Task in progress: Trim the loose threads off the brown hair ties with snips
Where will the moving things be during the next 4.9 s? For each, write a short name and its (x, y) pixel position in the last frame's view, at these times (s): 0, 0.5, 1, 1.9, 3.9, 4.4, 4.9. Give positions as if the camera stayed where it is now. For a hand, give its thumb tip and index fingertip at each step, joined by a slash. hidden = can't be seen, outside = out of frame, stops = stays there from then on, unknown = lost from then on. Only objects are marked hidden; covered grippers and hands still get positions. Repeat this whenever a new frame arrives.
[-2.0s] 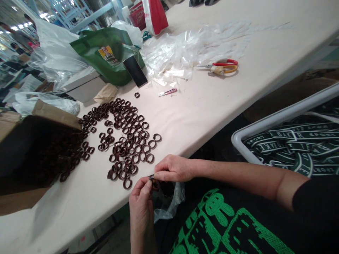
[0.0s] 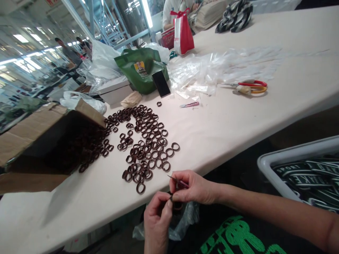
small thread snips: (179, 181) (170, 207) (178, 151) hidden hidden (169, 118) (165, 121)
brown hair tie: (175, 202) (158, 217) hidden hidden hidden hidden hidden
pile of brown hair ties: (145, 143) (145, 143) (145, 143) (147, 147) (145, 135) stops
left hand: (171, 198)/(173, 204) (165, 210)/(162, 213) (140, 196)/(137, 191) (147, 195)/(144, 186) unknown
right hand: (171, 200)/(173, 193) (168, 207)/(166, 206) (180, 153)/(172, 152) (168, 169)/(159, 166) (164, 225)/(164, 224) (160, 120)/(160, 123) (159, 122)/(159, 125)

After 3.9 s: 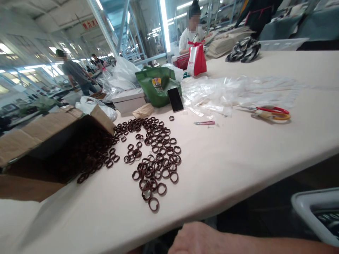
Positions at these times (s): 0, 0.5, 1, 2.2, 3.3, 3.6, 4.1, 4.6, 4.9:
small thread snips: hidden (184, 133) (181, 136) (178, 163) (191, 184) (200, 181) (201, 199) (203, 181) (198, 200)
brown hair tie: hidden hidden hidden (162, 163) (179, 196) (178, 202) (191, 218) (183, 210) (180, 205)
right hand: outside (176, 135)/(174, 138) (174, 137)/(172, 140) (167, 170)/(167, 161) (181, 200)/(183, 202) (190, 198)/(186, 192) (198, 215)/(194, 216) (196, 186)/(199, 192) (196, 207)/(199, 208)

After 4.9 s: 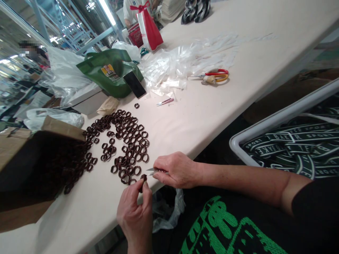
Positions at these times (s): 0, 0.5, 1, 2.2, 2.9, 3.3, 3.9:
small thread snips: (156, 170) (153, 173) (154, 170) (159, 178) (156, 173) (140, 128) (140, 124)
brown hair tie: (144, 179) (147, 178) (147, 176) (155, 188) (154, 199) hidden hidden
left hand: (145, 185)/(145, 181) (149, 183)/(151, 177) (149, 182)/(150, 175) (156, 193)/(159, 195) (156, 200)/(155, 203) (164, 205)/(166, 205) (113, 186)/(117, 184)
right hand: (153, 175)/(159, 175) (152, 175)/(160, 173) (154, 172)/(161, 170) (159, 194)/(160, 188) (153, 178)/(153, 177) (135, 133)/(139, 136) (133, 127)/(138, 130)

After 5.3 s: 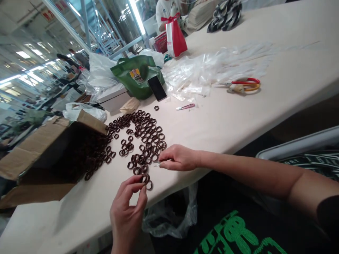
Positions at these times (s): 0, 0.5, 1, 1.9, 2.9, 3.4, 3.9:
small thread snips: (158, 165) (165, 153) (162, 117) stops
brown hair tie: (145, 179) (170, 204) hidden hidden hidden hidden hidden
left hand: (144, 187)/(145, 188) (167, 210)/(170, 214) (137, 189)/(141, 189) (106, 165)/(110, 162) (117, 156)/(118, 158) (119, 139)/(121, 140) unknown
right hand: (161, 166)/(166, 170) (165, 155)/(167, 157) (158, 119)/(160, 123) stops

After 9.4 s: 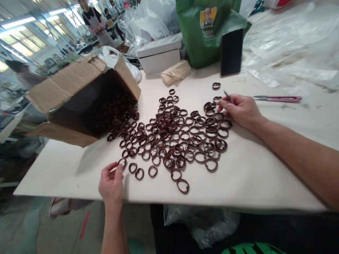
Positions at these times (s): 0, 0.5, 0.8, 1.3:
small thread snips: (228, 97) (228, 97) (256, 103) hidden
clear plastic bag: (201, 224) (201, 224) (205, 233) outside
left hand: (118, 166)/(116, 167) (176, 222)/(168, 205) (170, 214)/(173, 211) (157, 208)/(158, 212)
right hand: (217, 102)/(219, 106) (217, 100)/(218, 105) (239, 106)/(234, 110) (229, 251)/(221, 234)

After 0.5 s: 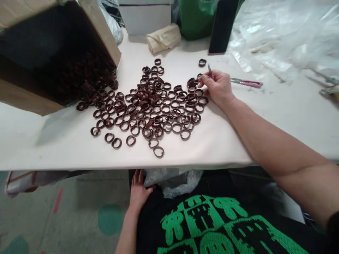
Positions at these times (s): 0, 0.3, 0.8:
small thread snips: (210, 72) (231, 74) hidden
clear plastic bag: (174, 181) (173, 185) (163, 198)
left hand: (151, 184)/(146, 172) (146, 178)/(150, 176) (135, 175)/(135, 178)
right hand: (200, 75)/(200, 80) (218, 75)/(213, 82) (188, 195)/(185, 187)

